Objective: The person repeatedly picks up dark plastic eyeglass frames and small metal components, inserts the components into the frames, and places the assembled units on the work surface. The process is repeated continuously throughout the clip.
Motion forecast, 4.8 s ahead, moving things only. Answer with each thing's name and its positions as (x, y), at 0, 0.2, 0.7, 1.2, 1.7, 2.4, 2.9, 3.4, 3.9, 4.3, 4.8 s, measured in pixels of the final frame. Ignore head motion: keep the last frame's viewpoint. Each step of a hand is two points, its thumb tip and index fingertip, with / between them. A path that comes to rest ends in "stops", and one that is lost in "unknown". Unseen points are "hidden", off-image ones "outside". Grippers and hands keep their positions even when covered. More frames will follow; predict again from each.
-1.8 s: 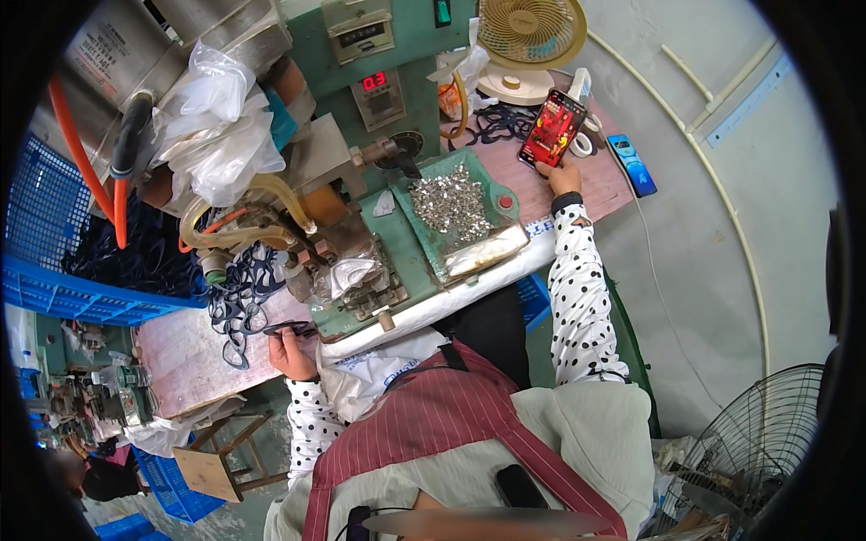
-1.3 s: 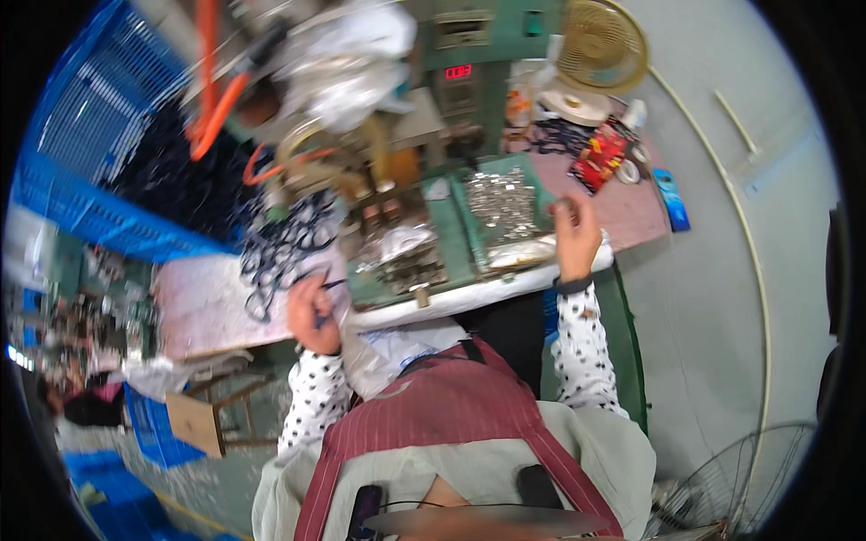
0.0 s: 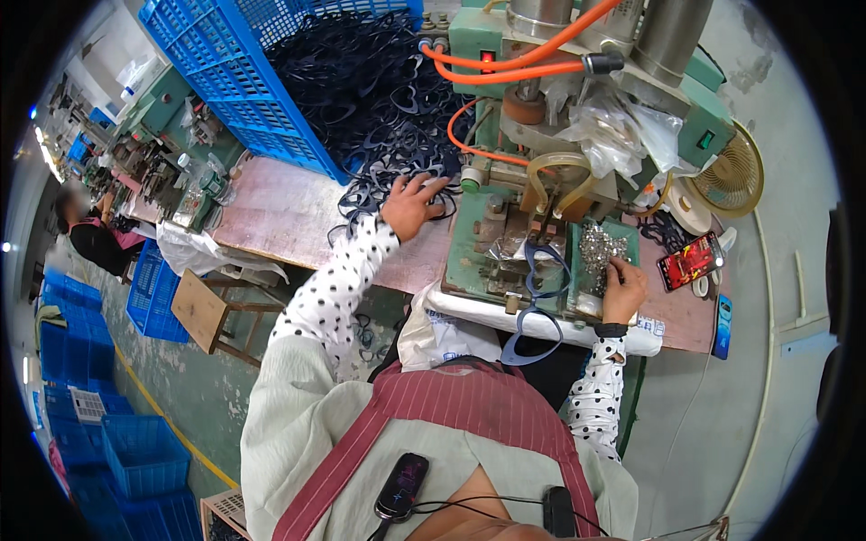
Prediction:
navy heart-shaped eyeglass frame: hidden hidden (405, 214) (401, 194) (479, 215) (537, 299) (539, 299) (533, 306) (533, 306) (533, 306) hidden
navy heart-shaped eyeglass frame: hidden hidden hidden hidden (460, 223) (460, 223) (460, 223) (460, 223) (412, 266) (440, 230) (483, 209)
left hand: (426, 218)/(442, 208) (416, 220)/(427, 213) (413, 239)/(418, 233) (387, 161)/(399, 165) (491, 301)/(497, 303) (528, 347)/(539, 347) (531, 341)/(541, 340) (450, 265)/(455, 244) (382, 300)/(383, 291) (431, 233)/(430, 228) (467, 216)/(470, 206)
right hand: (610, 266)/(614, 259) (609, 267)/(612, 262) (602, 258)/(604, 248) (546, 245)/(568, 227) (541, 240)/(565, 214) (607, 243)/(621, 229) (619, 270)/(629, 262) (607, 266)/(610, 266) (613, 261)/(615, 260) (582, 245)/(585, 241) (547, 245)/(559, 234)

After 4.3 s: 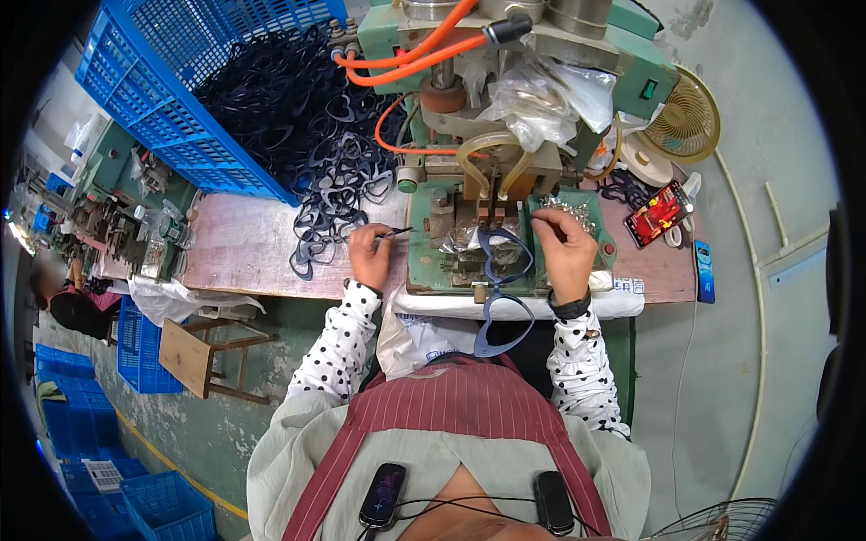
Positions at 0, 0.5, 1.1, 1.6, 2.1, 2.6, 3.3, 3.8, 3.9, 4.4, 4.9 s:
navy heart-shaped eyeglass frame: (390, 234) (397, 212) (415, 234) (488, 284) (485, 294) (485, 294) (485, 294) hidden hidden hidden hidden
navy heart-shaped eyeglass frame: hidden hidden hidden (333, 236) (333, 236) (353, 253) (487, 285) (502, 300) (505, 288) stops
left hand: (388, 237)/(386, 232) (410, 216)/(411, 205) (441, 226)/(439, 204) (503, 301)/(521, 285) (456, 278)/(458, 260) (362, 253)/(360, 245) (494, 290)/(512, 274) (501, 313)/(525, 304) (502, 308)/(529, 299) (499, 305)/(527, 294) (376, 187)/(365, 200)
right hand: (538, 220)/(541, 215) (501, 228)/(512, 214) (496, 218)/(514, 204) (584, 242)/(592, 229) (584, 231)/(587, 229) (588, 229)/(591, 222) (513, 235)/(515, 215) (510, 217)/(533, 189) (556, 209)/(576, 189) (569, 238)/(575, 234) (586, 230)/(588, 226)

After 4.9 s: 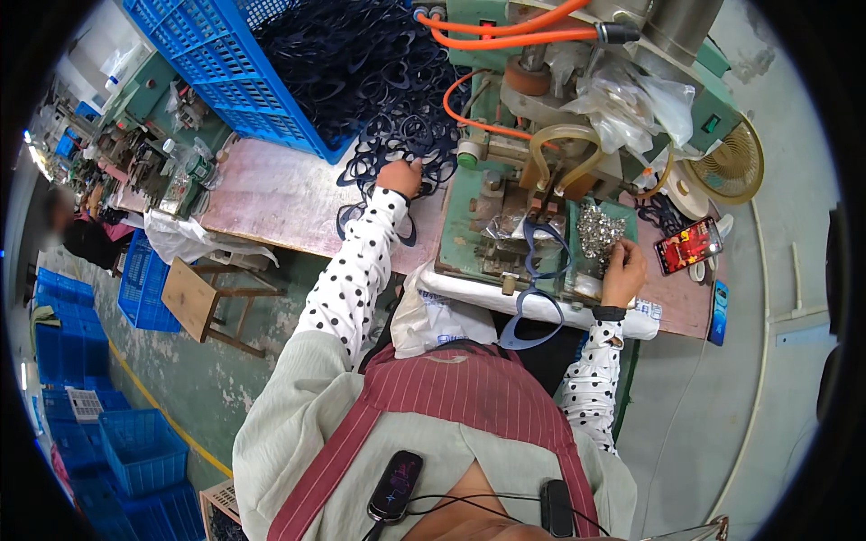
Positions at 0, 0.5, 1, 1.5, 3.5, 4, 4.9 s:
navy heart-shaped eyeglass frame: (406, 161) (417, 177) (448, 213) (478, 223) (531, 284) (531, 284) hidden
navy heart-shaped eyeglass frame: hidden hidden hidden hidden (357, 126) (382, 161) (503, 261)
left hand: (420, 160)/(406, 171) (420, 167)/(427, 170) (448, 191)/(459, 217) (463, 220)/(468, 212) (348, 142)/(348, 133) (382, 143)/(385, 134) (507, 252)/(522, 238)
right hand: (618, 246)/(621, 243) (612, 238)/(612, 233) (550, 232)/(565, 210) (549, 220)/(573, 198) (576, 233)/(577, 221) (547, 218)/(570, 198) (542, 218)/(574, 194)

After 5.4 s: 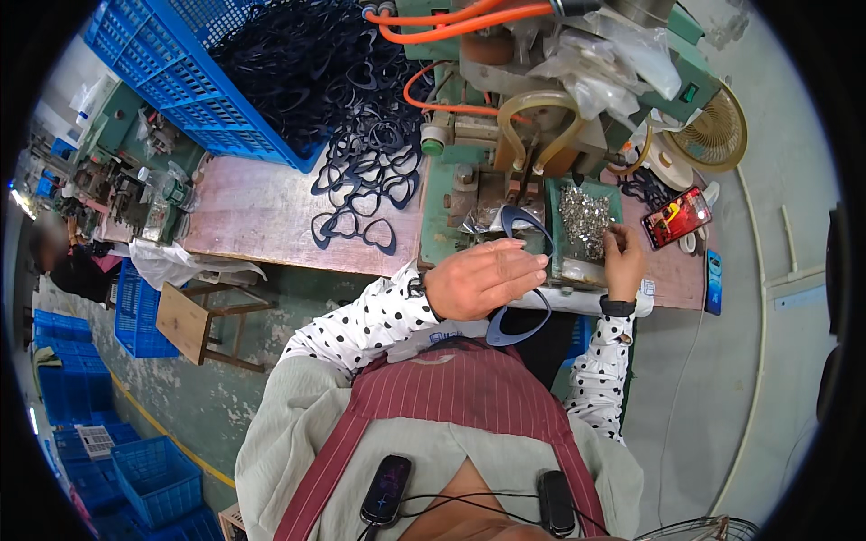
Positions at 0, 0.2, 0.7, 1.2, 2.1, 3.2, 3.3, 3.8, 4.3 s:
navy heart-shaped eyeglass frame: (353, 229) (353, 229) (356, 227) (343, 250) (516, 298) (522, 279) stops
navy heart-shaped eyeglass frame: hidden hidden hidden hidden hidden hidden (380, 183) (373, 182) (523, 269)
left hand: (517, 290)/(540, 274) (515, 290)/(540, 275) (386, 248)/(391, 230) (342, 266)/(349, 255) (511, 300)/(532, 297) (417, 204)/(422, 192) (386, 195)/(396, 185) (385, 178)/(382, 173) (515, 277)/(541, 262)
right hand: (603, 237)/(614, 226) (588, 235)/(599, 229) (604, 227)/(606, 225) (593, 226)/(594, 223) (516, 206)/(542, 182) (599, 225)/(600, 222) (600, 225)/(601, 221) (598, 224)/(600, 220) (542, 219)/(545, 201)

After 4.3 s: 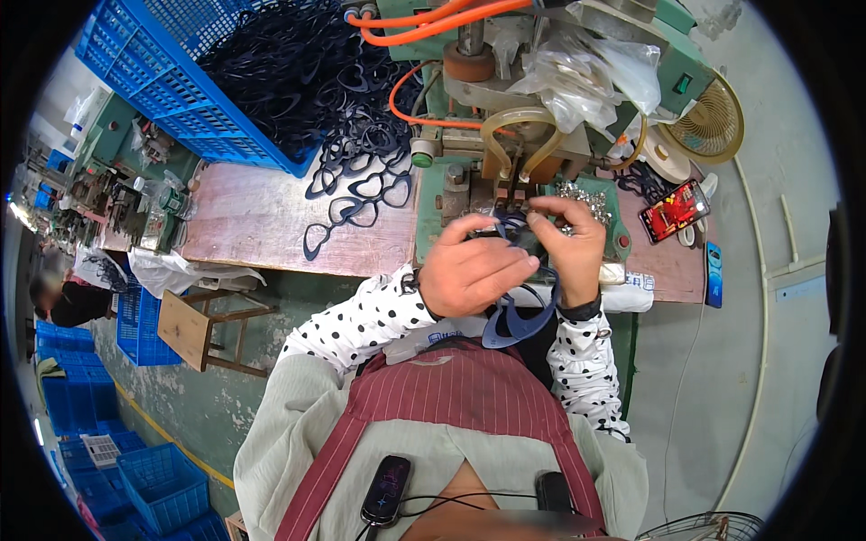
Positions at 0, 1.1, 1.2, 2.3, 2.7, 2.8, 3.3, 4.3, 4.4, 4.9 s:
navy heart-shaped eyeglass frame: (333, 227) (333, 227) (333, 227) (463, 230) (495, 276) (492, 277) (515, 277) (508, 275) stops
left hand: (507, 277)/(533, 262) (508, 289)/(541, 283) (509, 291)/(542, 283) (463, 247)/(490, 230) (509, 287)/(535, 274) (507, 292)/(532, 284) (508, 294)/(542, 289) (370, 153)/(374, 145) (374, 166)/(380, 157) (367, 181)/(361, 198)
right hand: (534, 218)/(536, 199) (581, 229)/(589, 220) (582, 225)/(594, 215) (554, 210)/(554, 197) (519, 219)/(535, 194) (515, 212)/(534, 186) (594, 219)/(606, 207) (605, 225)/(607, 222) (603, 224)/(605, 221) (577, 210)/(576, 200)

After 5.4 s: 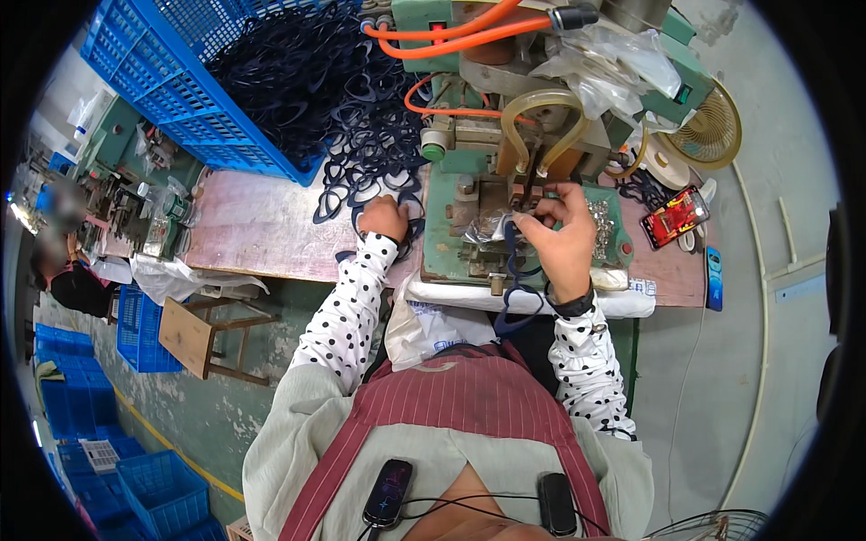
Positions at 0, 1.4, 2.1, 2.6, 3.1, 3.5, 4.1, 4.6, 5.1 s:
navy heart-shaped eyeglass frame: (388, 211) (525, 284) (524, 286) (524, 286) hidden hidden hidden hidden hidden
navy heart-shaped eyeglass frame: hidden (388, 225) (379, 216) (378, 202) (488, 267) (525, 282) stops
navy heart-shaped eyeglass frame: hidden (377, 245) (377, 245) (377, 245) (377, 245) (377, 245) (377, 245) (363, 266) (345, 237)
left hand: (405, 204)/(387, 206) (522, 315)/(541, 287) (378, 205)/(374, 214) (389, 202)/(380, 200) (487, 272)/(509, 255) (525, 301)/(548, 279) (416, 273)/(411, 246) (336, 286)/(338, 274) (345, 224)/(325, 247)
right hand: (520, 216)/(540, 192) (589, 232)/(594, 229) (607, 230)/(610, 228) (550, 225)/(549, 211) (522, 216)/(546, 190) (600, 232)/(612, 222) (602, 232)/(606, 232) (607, 235)/(610, 230) (561, 220)/(560, 208)

